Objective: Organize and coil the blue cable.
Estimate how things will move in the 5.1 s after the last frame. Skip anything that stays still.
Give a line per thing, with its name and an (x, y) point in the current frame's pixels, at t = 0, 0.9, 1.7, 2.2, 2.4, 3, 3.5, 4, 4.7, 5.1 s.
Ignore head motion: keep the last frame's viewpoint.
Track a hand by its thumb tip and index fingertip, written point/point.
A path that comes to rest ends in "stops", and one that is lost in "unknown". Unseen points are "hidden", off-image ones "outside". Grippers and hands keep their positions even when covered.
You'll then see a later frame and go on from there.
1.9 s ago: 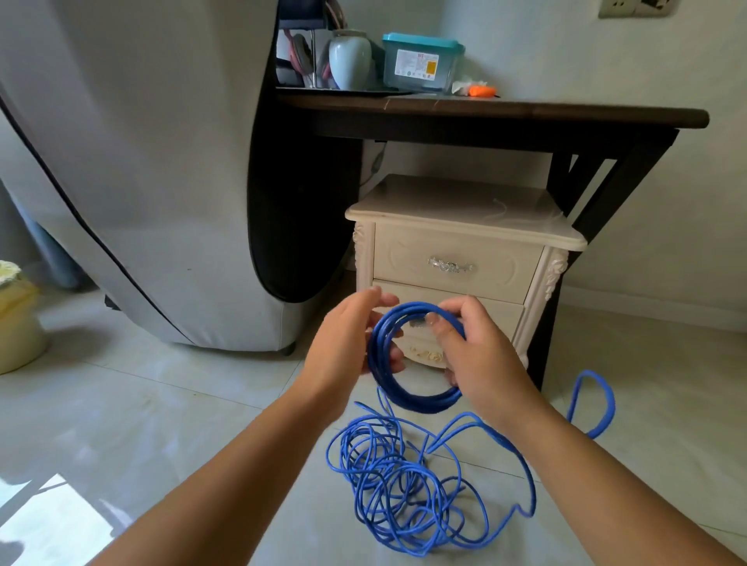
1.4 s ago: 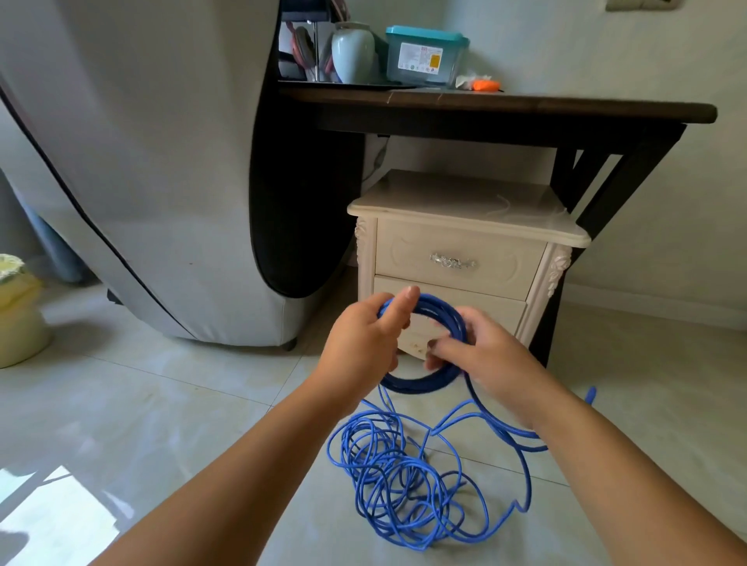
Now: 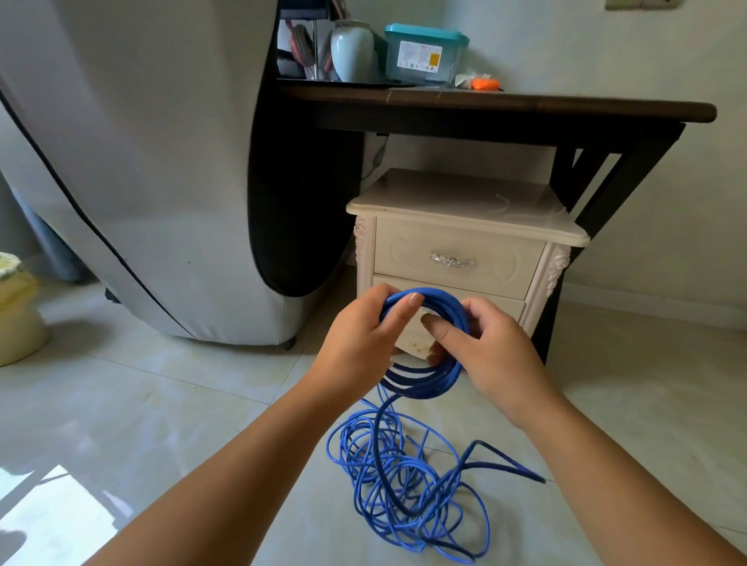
blue network cable: (420, 389) (426, 385) (411, 383) (414, 368) (408, 361) (441, 368) (424, 387) (399, 353) (412, 387) (417, 397)
left hand: (416, 294)/(412, 313) (431, 305)/(429, 292) (390, 288)/(389, 319) (374, 272)/(383, 308) (358, 269)/(371, 308) (408, 306)/(432, 324) (462, 317)/(430, 319) (388, 260)/(384, 295) (418, 294)/(404, 272) (415, 297)/(406, 321)
right hand: (422, 319)/(435, 322) (419, 315)/(429, 326) (417, 344)/(426, 337) (425, 297)/(421, 308) (410, 319)/(410, 326) (459, 291)/(458, 303) (430, 317)/(436, 318) (398, 335)/(412, 319) (422, 310)/(428, 306) (410, 330)/(428, 291)

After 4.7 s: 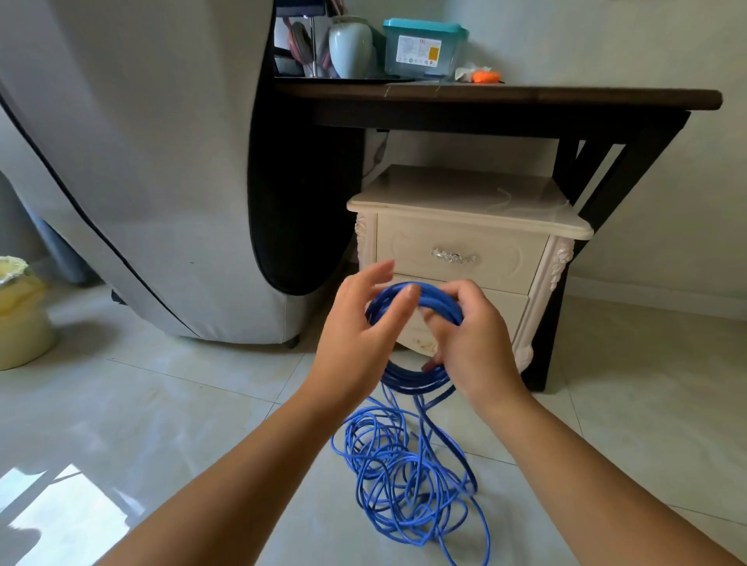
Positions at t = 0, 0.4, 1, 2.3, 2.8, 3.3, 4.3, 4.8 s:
blue network cable: (413, 383) (418, 393) (422, 370) (416, 455) (367, 375) (393, 382) (406, 415) (395, 384)
left hand: (417, 290)/(403, 267) (414, 293)/(406, 317) (367, 289)/(397, 327) (430, 372)/(420, 378) (353, 301)/(350, 311) (373, 300)/(372, 315) (422, 303)/(398, 344) (369, 272)/(372, 321)
right hand: (422, 306)/(428, 302) (411, 326)/(427, 286) (441, 296)/(442, 316) (404, 337)/(403, 371) (518, 330)/(506, 329) (414, 333)/(392, 344) (405, 334)/(415, 313) (397, 343)/(406, 332)

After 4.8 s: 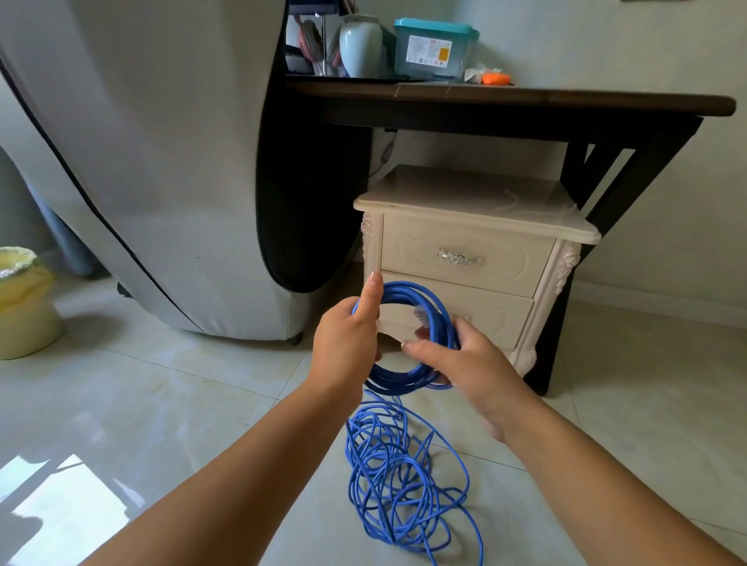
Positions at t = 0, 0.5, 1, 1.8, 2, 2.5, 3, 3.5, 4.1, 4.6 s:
blue network cable: (400, 383) (426, 408) (422, 393) (417, 374) (414, 388) (410, 379) (426, 377) (408, 408) (380, 374) (411, 375)
left hand: (377, 270)/(378, 320) (443, 320)/(435, 305) (423, 296)/(414, 320) (397, 278)/(404, 312) (419, 295)/(416, 276) (409, 287)/(394, 302) (400, 288)/(410, 315) (455, 346)/(432, 330) (378, 266)/(370, 305) (370, 261)/(389, 313)
right hand: (403, 342)/(412, 331) (435, 339)/(431, 288) (430, 362)/(438, 344) (438, 304)/(447, 326) (430, 313)/(444, 328) (406, 338)/(418, 336) (426, 324)/(420, 346) (425, 350)/(433, 367) (427, 320)/(410, 346) (415, 322)/(415, 338)

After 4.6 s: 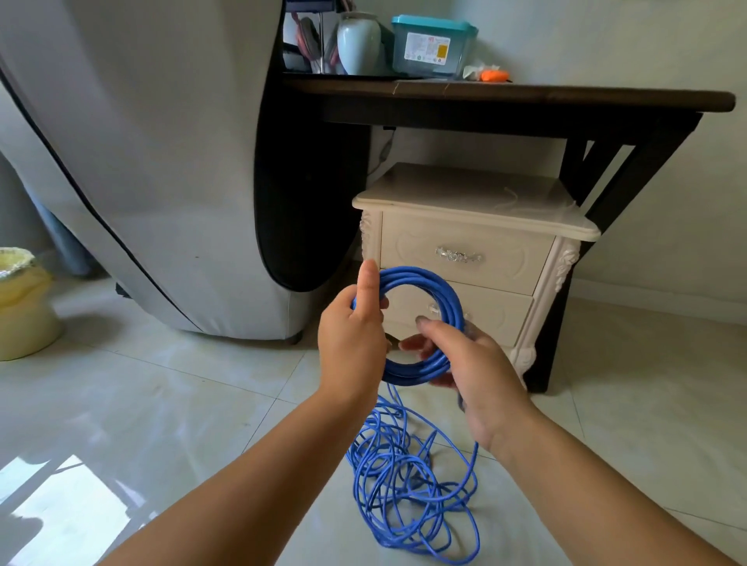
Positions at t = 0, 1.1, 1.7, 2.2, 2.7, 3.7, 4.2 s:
blue network cable: (411, 373) (409, 397) (421, 369) (427, 392) (422, 399) (414, 404) (398, 366)
left hand: (369, 259)/(388, 311) (420, 286)/(414, 327) (386, 270)/(398, 304) (437, 294)/(452, 280) (443, 321)/(410, 333) (454, 336)/(433, 308) (382, 263)/(369, 308)
right hand: (414, 320)/(414, 336) (411, 382)/(405, 342) (439, 335)/(434, 326) (451, 325)/(454, 329) (429, 335)/(441, 324) (432, 333)/(420, 322) (456, 290)/(404, 323)

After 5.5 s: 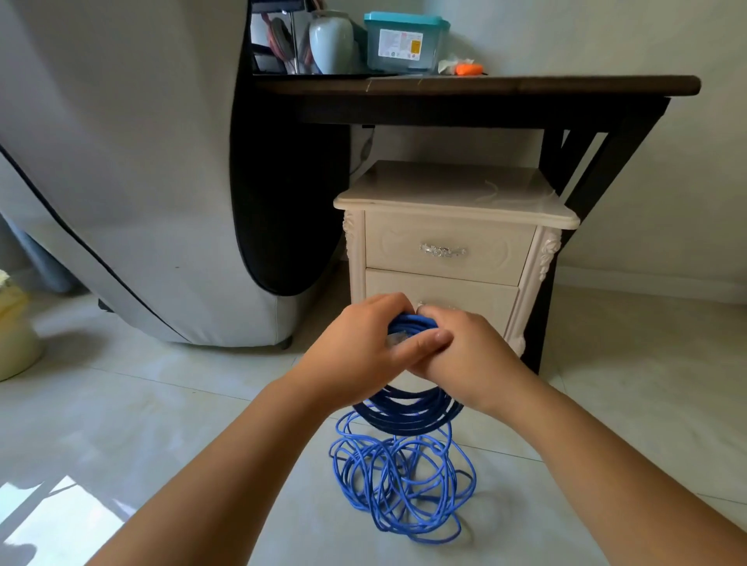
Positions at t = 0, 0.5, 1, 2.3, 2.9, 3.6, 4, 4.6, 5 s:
blue network cable: (407, 417) (377, 359) (419, 364) (419, 360) (410, 392) (362, 348) (403, 366) (391, 420) (392, 401)
left hand: (447, 332)/(414, 331) (341, 252)/(352, 291) (377, 293)/(397, 277) (393, 291)/(405, 307) (425, 308)/(408, 324) (326, 241)/(338, 288) (360, 273)/(378, 311) (438, 349)/(420, 304) (394, 294)/(402, 288)
right hand: (400, 348)/(411, 343) (378, 344)/(383, 340) (438, 296)/(433, 304) (437, 290)/(445, 304) (400, 329)/(415, 303) (398, 338)/(385, 311) (409, 321)/(418, 311) (400, 343)/(408, 310) (393, 367)/(402, 322)

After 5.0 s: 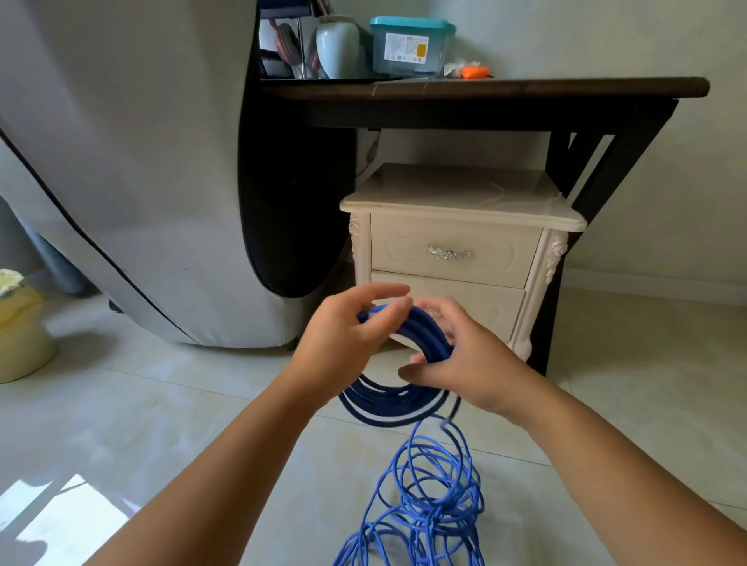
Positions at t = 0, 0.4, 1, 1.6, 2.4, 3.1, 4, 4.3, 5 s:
blue network cable: (397, 403) (396, 365) (373, 369) (410, 372) (403, 414) (414, 383) (395, 363) (389, 359) (398, 419)
left hand: (399, 297)/(407, 291) (368, 259)/(389, 276) (356, 263)/(368, 283) (358, 275)/(382, 307) (423, 319)/(399, 335) (379, 279)/(395, 296) (351, 258)/(350, 296) (347, 257)/(348, 300) (422, 311)/(411, 322)
right hand: (398, 369)/(407, 324) (413, 316)/(421, 316) (432, 302)/(415, 302) (415, 324)/(413, 332) (392, 353)/(406, 322) (428, 322)/(437, 331) (456, 275)/(390, 324) (392, 333)/(391, 318) (406, 358)/(396, 346)

